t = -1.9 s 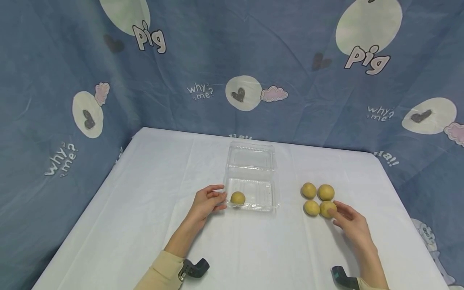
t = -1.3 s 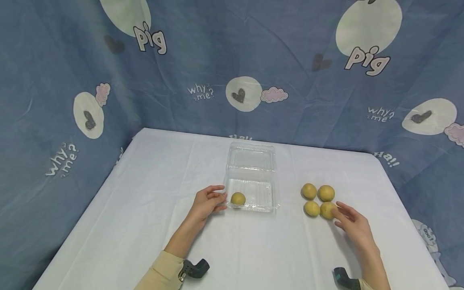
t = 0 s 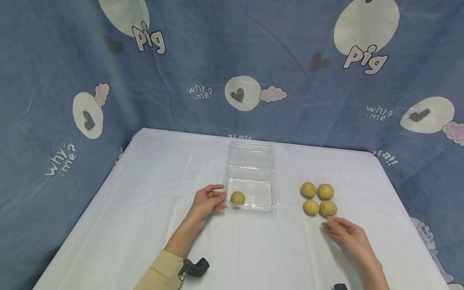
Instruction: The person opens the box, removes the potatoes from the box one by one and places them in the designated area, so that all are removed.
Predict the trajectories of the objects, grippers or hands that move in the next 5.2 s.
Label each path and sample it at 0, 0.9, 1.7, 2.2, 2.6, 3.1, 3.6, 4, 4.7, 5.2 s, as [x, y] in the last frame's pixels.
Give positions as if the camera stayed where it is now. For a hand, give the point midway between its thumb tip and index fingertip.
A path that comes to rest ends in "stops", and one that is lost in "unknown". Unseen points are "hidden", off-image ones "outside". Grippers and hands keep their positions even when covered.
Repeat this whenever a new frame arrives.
right hand: [319, 217] [290, 213] [272, 202] [263, 196] [254, 190] [247, 188] [240, 187] [236, 187] [229, 193] [229, 193]

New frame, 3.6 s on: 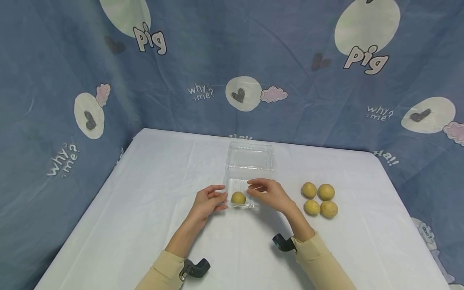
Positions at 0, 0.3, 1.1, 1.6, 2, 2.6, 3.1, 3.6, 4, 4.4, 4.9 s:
round yellow potato: [239, 198] [239, 198] [238, 198] [238, 197] [239, 198] [239, 197] [240, 196] [241, 192] [243, 190] [248, 191] [253, 193]
right hand: [241, 187] [237, 187] [229, 193] [230, 194] [229, 194] [228, 194] [230, 193] [232, 189] [235, 187] [239, 187] [245, 188]

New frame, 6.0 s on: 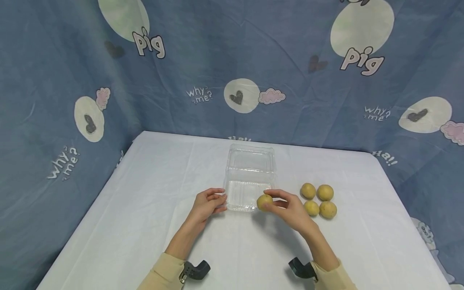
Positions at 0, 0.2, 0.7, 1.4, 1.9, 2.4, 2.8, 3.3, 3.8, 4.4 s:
round yellow potato: [265, 202] [267, 205] [274, 208] [283, 213] [290, 217] [297, 221] [303, 224] [312, 226] [317, 225] hidden
right hand: [257, 198] [259, 201] [265, 204] [274, 209] [282, 212] [289, 216] [296, 217] [304, 219] [308, 219] unknown

